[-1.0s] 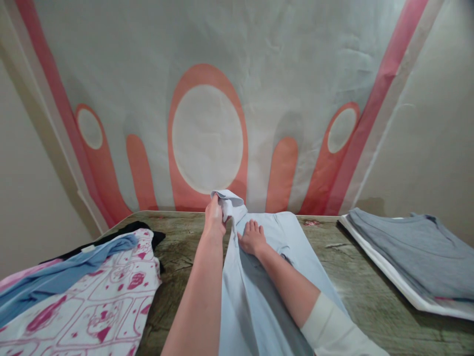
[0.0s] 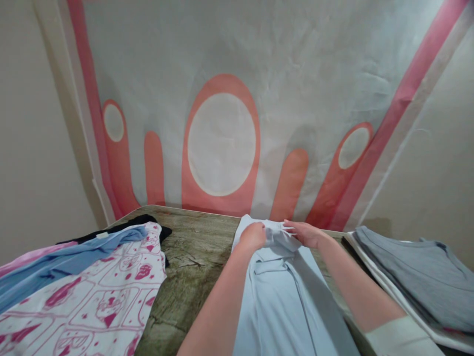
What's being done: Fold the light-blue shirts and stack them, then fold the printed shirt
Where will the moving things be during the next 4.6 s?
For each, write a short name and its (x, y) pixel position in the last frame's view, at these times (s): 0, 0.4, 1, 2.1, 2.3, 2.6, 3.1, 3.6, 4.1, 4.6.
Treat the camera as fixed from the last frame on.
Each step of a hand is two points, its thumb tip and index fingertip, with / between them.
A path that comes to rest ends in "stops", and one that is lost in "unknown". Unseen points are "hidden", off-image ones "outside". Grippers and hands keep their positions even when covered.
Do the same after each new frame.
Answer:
light-blue shirt: (280, 292) (274, 282) (275, 284) (274, 288) (274, 287) (274, 286) (273, 285) (273, 284) (273, 287) (273, 288)
left hand: (265, 229)/(268, 233) (241, 223)/(243, 221) (246, 216)/(245, 217) (237, 214)/(242, 209) (243, 216)/(247, 210) (259, 228)/(258, 227) (248, 220)/(250, 216) (239, 218)/(236, 217) (237, 214)/(236, 216) (235, 212)/(235, 215)
right hand: (285, 222)/(282, 227) (291, 245)/(287, 231) (298, 229)/(294, 223) (292, 242)/(287, 233) (293, 249)/(286, 244) (297, 244)/(291, 242) (296, 239)/(292, 235) stops

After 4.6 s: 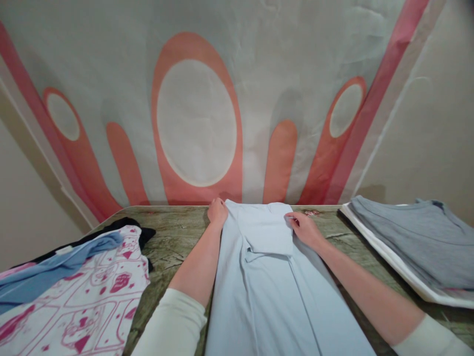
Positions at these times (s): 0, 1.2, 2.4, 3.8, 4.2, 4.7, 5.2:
light-blue shirt: (270, 273) (266, 269) (277, 278) (278, 283) (276, 285) (277, 290) (273, 291)
left hand: (223, 202)/(224, 204) (234, 232)/(231, 221) (236, 274)/(239, 256) (240, 280)/(249, 260) (253, 273)/(257, 252) stops
right hand: (292, 220)/(285, 217) (293, 219)/(289, 214) (300, 250)/(287, 245) outside outside outside unknown

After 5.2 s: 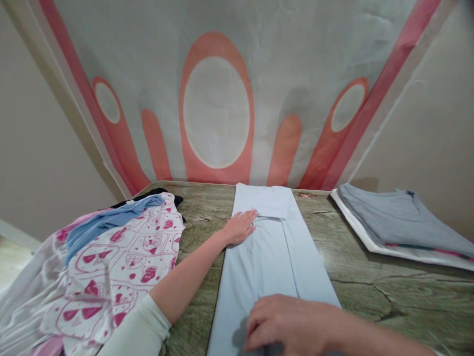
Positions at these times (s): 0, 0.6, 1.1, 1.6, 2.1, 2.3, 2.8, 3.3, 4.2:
left hand: (255, 227)/(259, 215) (256, 227)/(259, 215) (257, 238)/(260, 222) (257, 220)/(260, 211) (253, 198)/(252, 190) (252, 197)/(249, 189) (243, 190)/(243, 184) (236, 185)/(234, 186) (236, 186)/(236, 186)
right hand: outside (281, 230)/(281, 215) (278, 225)/(279, 212) (280, 208)/(279, 201) (272, 205)/(272, 196) (274, 200)/(275, 193) (285, 194)/(288, 188) (294, 190)/(295, 189) (293, 192)/(293, 190)

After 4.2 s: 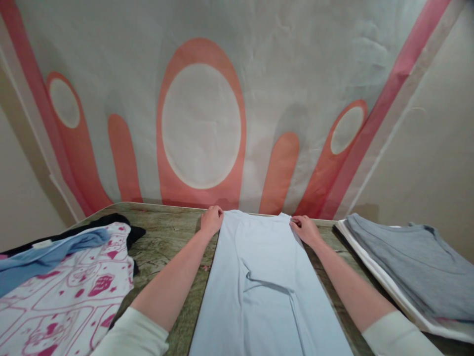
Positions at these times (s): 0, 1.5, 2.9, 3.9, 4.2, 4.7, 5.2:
right hand: (292, 223)/(291, 220) (282, 220)/(277, 220) (285, 284)/(289, 275) (337, 296)/(341, 304) (319, 288)/(313, 276) (336, 272)/(329, 268) (314, 293)/(305, 286)

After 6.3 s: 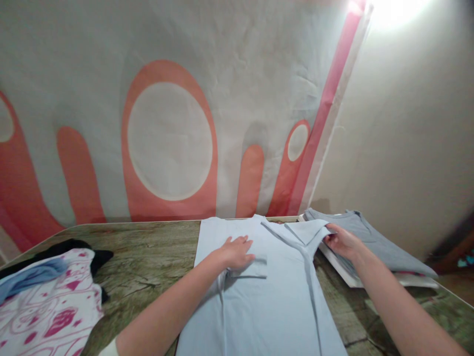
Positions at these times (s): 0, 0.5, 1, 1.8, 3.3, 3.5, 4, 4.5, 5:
left hand: (253, 256)/(252, 242) (273, 268)/(266, 248) (264, 275)/(266, 273) (264, 269)/(260, 251) (264, 270)/(261, 256) (263, 270)/(261, 257) (275, 301)/(270, 297) (229, 241)/(228, 234) (223, 238)/(222, 239)
right hand: (324, 226)/(325, 228) (336, 239)/(330, 235) (271, 234)/(271, 232) (329, 249)/(321, 241) (241, 232)/(240, 233) (236, 239)/(235, 240) (242, 230)/(241, 235) (271, 220)/(265, 217) (265, 216)/(267, 218)

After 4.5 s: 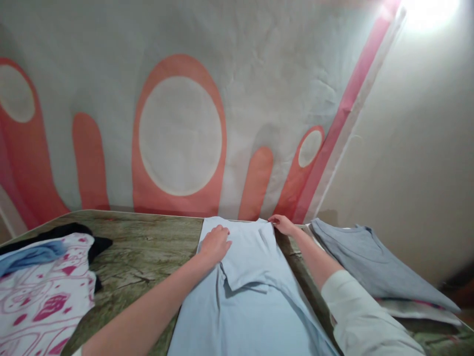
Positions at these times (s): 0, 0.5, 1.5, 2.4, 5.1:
light-blue shirt: (243, 299) (241, 300) (241, 314) (236, 333) (234, 333)
left hand: (229, 243)/(229, 236) (224, 239)/(222, 240) (230, 238)/(231, 230) (242, 244)/(242, 236) (210, 226)/(201, 219)
right hand: (275, 226)/(269, 223) (269, 221)/(271, 223) (300, 266)/(296, 256) outside outside

